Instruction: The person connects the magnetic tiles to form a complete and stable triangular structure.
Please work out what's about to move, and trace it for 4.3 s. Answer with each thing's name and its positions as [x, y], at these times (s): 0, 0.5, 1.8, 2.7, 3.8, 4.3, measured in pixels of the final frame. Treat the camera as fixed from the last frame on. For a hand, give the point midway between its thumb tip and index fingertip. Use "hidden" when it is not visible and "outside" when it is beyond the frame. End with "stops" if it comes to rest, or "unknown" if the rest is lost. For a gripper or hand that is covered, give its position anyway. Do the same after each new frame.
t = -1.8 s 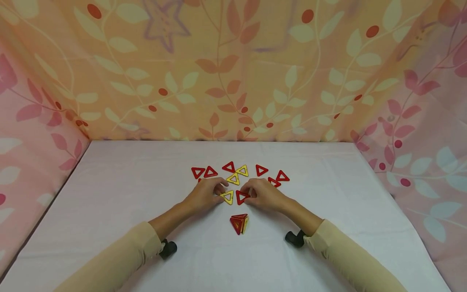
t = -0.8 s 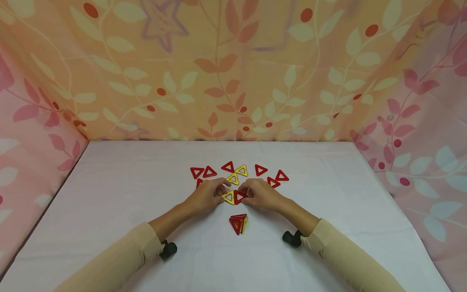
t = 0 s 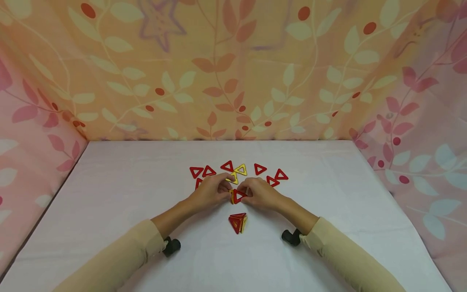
yellow and red triangle tile: hidden hidden [253, 186] [247, 189] [243, 188] [243, 187]
right hand: [238, 197] [237, 197] [253, 187] [246, 188] [242, 189] [241, 188]

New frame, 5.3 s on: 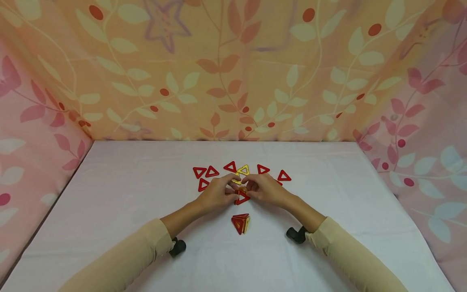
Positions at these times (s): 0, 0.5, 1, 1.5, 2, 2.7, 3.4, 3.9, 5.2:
yellow and red triangle tile: [237, 196] [238, 196] [238, 197] [238, 196] [232, 196] [228, 195] stops
red triangle tile: [243, 198] [242, 199] [241, 199] [241, 199] [236, 197] [232, 197] stops
yellow and red triangle tile: [244, 190] [242, 192] [241, 192] [241, 192] [235, 192] [231, 191] stops
yellow and red triangle tile: [237, 180] [237, 180] [237, 180] [237, 180] [237, 180] [237, 180] [236, 180] [234, 180] [242, 190]
left hand: [239, 190] [239, 189] [240, 189] [240, 188] [234, 189] [228, 189] stops
right hand: [243, 191] [243, 195] [242, 195] [244, 195] [238, 193] [237, 187] [235, 176] [235, 180] [246, 193]

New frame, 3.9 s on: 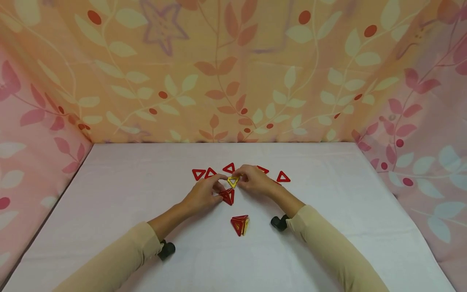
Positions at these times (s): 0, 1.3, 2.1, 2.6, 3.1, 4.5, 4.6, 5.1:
yellow and red triangle tile: [233, 182] [241, 191] [243, 195] [239, 195] [239, 195] [236, 195] stops
right hand: [234, 181] [245, 194] [244, 195] [241, 196] [240, 196] [234, 191] [233, 191] [229, 191]

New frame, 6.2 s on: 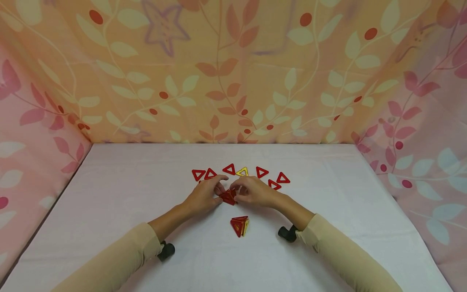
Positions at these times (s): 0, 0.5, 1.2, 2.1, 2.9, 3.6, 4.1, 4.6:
yellow and red triangle tile: [227, 197] [230, 199] [234, 205] stops
red triangle tile: [229, 199] [232, 200] [236, 206] stops
yellow and red triangle tile: [228, 192] [231, 194] [234, 201] stops
yellow and red triangle tile: [233, 195] [236, 196] [239, 203] stops
left hand: [225, 191] [228, 192] [232, 198] [226, 177] [226, 164] [228, 165] stops
right hand: [230, 195] [233, 197] [238, 203] [244, 180] [243, 171] stops

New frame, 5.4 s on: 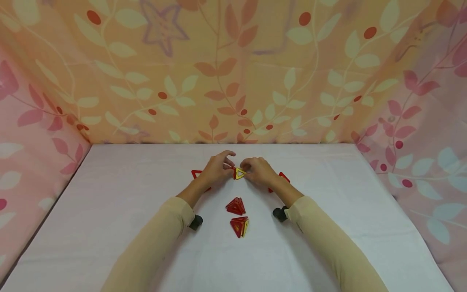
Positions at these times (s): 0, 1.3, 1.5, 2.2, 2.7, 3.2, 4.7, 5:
red triangle tile: hidden [261, 172] [261, 172] [253, 169] [250, 169] [248, 168] [244, 167] [244, 167]
right hand: [241, 172] [263, 171] [262, 171] [254, 168] [251, 168] [250, 166] [245, 167] [244, 167]

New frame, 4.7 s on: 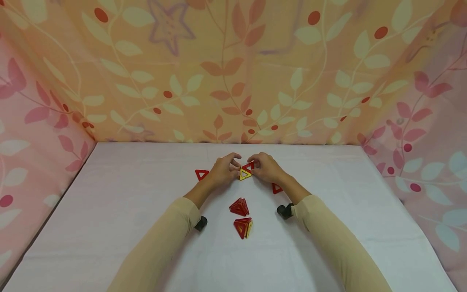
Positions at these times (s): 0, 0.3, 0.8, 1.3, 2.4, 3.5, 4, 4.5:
left hand: [240, 166] [240, 166] [240, 166] [240, 166] [240, 165] [238, 165] [229, 160] [210, 169]

